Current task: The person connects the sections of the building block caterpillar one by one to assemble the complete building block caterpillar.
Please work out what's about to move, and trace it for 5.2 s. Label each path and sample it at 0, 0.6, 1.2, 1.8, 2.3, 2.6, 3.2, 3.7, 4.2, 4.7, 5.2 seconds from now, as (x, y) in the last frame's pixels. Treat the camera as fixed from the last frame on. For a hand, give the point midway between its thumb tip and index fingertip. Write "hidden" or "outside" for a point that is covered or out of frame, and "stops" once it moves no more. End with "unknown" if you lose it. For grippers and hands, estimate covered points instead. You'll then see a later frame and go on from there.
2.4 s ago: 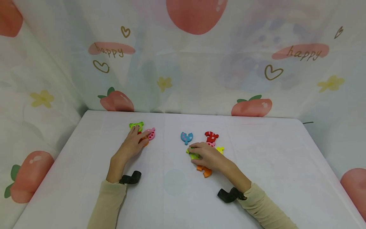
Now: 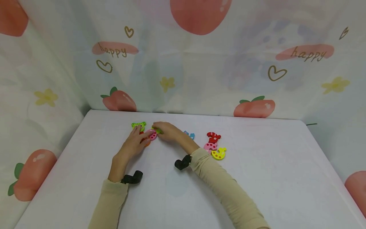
right hand: (162, 129) (192, 147) (229, 135) (228, 138) (228, 139) (228, 140) (228, 142) (227, 142) (227, 142) (228, 143) (221, 150)

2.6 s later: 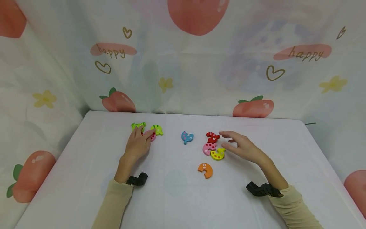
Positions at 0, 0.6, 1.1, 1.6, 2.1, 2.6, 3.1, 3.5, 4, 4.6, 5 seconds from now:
blue caterpillar body block: (187, 137) (187, 137) (187, 137) (187, 137) (187, 137) (187, 137) (187, 137) (187, 137) (187, 137) (180, 137) (179, 139)
right hand: (227, 140) (226, 142) (226, 142) (226, 142) (227, 143) (220, 150) (217, 157) (218, 153) (197, 147) (187, 140) (185, 143)

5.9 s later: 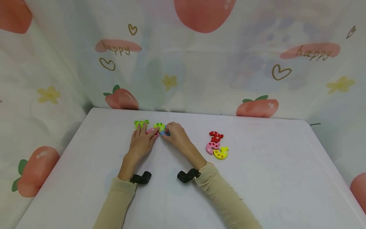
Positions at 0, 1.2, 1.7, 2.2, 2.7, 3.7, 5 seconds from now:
right hand: (171, 134) (172, 136) (173, 136) (173, 137) (174, 137) (217, 140) (228, 158)

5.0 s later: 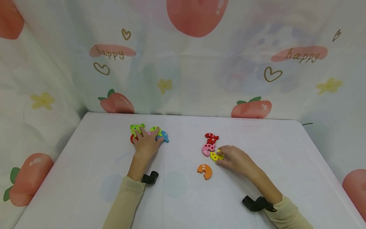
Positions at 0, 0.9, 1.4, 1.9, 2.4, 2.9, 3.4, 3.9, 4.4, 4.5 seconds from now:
yellow dotted caterpillar body block: (217, 155) (218, 154) (218, 154) (218, 154) (218, 154) (218, 154) (219, 155) (212, 150) (176, 144) (173, 143)
right hand: (223, 159) (224, 157) (224, 158) (224, 160) (225, 159) (224, 158) (223, 156) (216, 153) (180, 143) (178, 143)

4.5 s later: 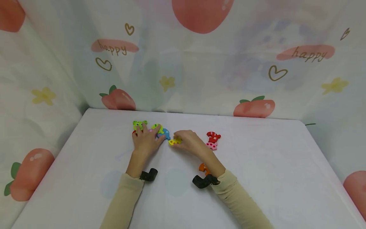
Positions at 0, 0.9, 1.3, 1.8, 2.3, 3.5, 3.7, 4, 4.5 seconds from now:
right hand: (180, 141) (175, 141) (175, 141) (175, 140) (173, 139) (175, 140) (176, 140) (177, 141) (190, 133)

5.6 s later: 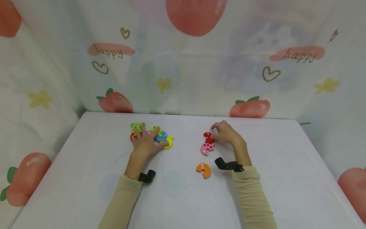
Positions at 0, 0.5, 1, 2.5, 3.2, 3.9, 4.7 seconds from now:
red striped caterpillar body block: (209, 137) (208, 133) (207, 133) (175, 136) (173, 137) stops
right hand: (216, 134) (213, 134) (211, 134) (180, 138) stops

